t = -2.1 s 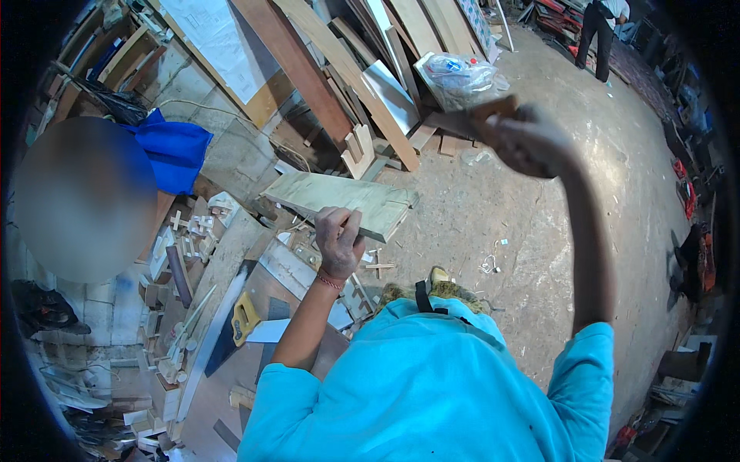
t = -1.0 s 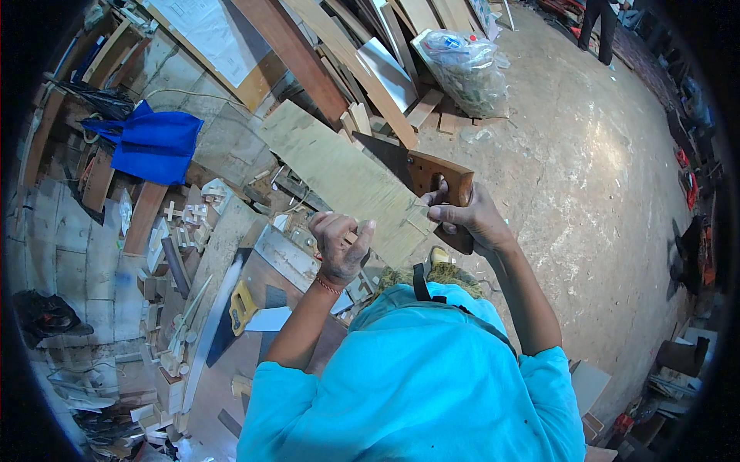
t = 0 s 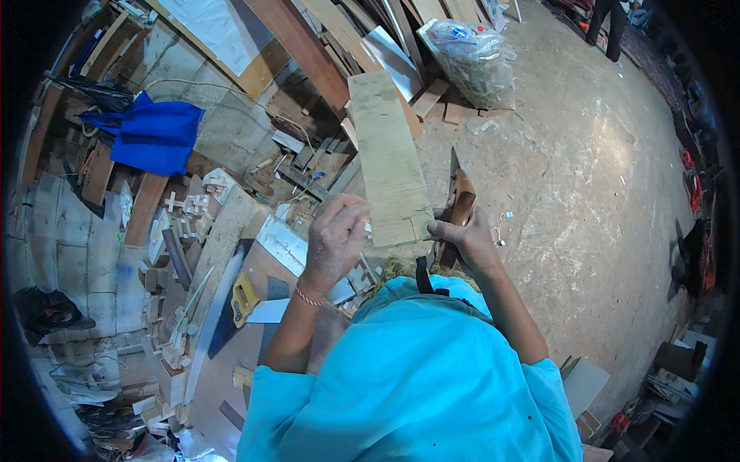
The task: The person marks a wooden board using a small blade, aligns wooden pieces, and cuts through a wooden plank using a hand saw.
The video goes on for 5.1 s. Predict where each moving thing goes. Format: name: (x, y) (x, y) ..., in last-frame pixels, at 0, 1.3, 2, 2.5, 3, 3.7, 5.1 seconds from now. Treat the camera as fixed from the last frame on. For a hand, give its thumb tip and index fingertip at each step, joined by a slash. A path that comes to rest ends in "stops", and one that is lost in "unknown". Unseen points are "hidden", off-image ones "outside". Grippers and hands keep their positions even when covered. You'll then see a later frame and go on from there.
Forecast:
pale wooden plank: (387, 159) (385, 138) (390, 152) (384, 154) (379, 150) (383, 153) (378, 169)
left hand: (360, 221)/(367, 204) (399, 226)/(395, 224) (398, 223)/(395, 221) (399, 227)/(397, 224) (399, 229)/(396, 228) (400, 224)/(396, 223) (404, 254)/(395, 223)

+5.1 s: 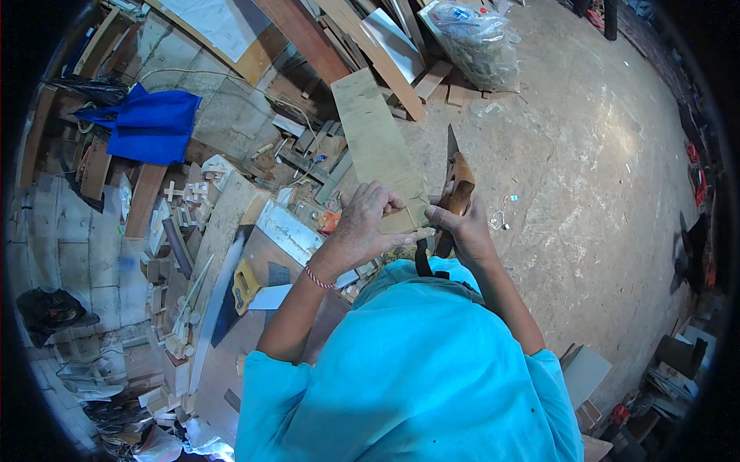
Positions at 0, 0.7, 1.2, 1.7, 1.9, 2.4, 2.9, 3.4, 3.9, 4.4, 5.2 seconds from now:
pale wooden plank: (378, 150) (388, 149) (387, 150) (381, 130) (377, 125) (359, 124) (359, 119) (364, 98) (326, 55) (256, 103) (213, 365)
hand saw with brown wooden handle: (458, 171) (459, 178) (460, 179) (464, 159) (462, 158) (456, 153) (455, 156) (450, 144) (421, 100) (343, 78) (224, 245)
left hand: (406, 239)/(396, 206) (405, 238)/(398, 212) (406, 243)/(400, 215) (401, 192)/(370, 167) (413, 205)/(388, 175) (411, 210)/(385, 176) (409, 212)/(383, 178) (408, 199)/(384, 173) (389, 147)/(359, 127) (310, 136)/(307, 151) (288, 310)/(288, 306)
right hand: (429, 210)/(446, 194) (429, 216)/(446, 198) (430, 219)/(444, 201) (438, 211)/(452, 195) (438, 210)/(450, 194) (435, 215)/(449, 200) (433, 217)/(444, 200) (428, 204)/(441, 190) (406, 159)/(413, 143) (363, 113)/(360, 94) (295, 256)/(280, 245)

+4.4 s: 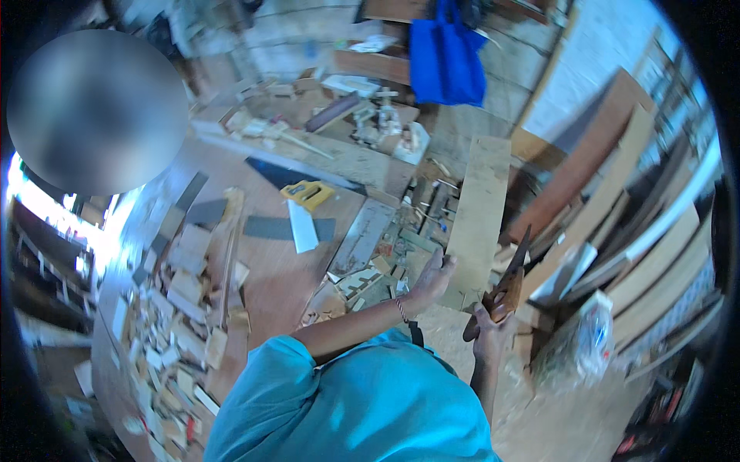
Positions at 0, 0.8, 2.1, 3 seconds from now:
pale wooden plank: (478, 223) (236, 234) (220, 188) (207, 210)
hand saw with brown wooden handle: (510, 281) (345, 202) (247, 180) (199, 243)
left hand: (455, 258)/(443, 249) (297, 260)/(301, 257) (258, 202)/(260, 209) (196, 281)/(195, 283)
right hand: (479, 305)/(497, 298) (346, 270)/(353, 256) (275, 207)/(261, 196) (222, 256)/(210, 248)

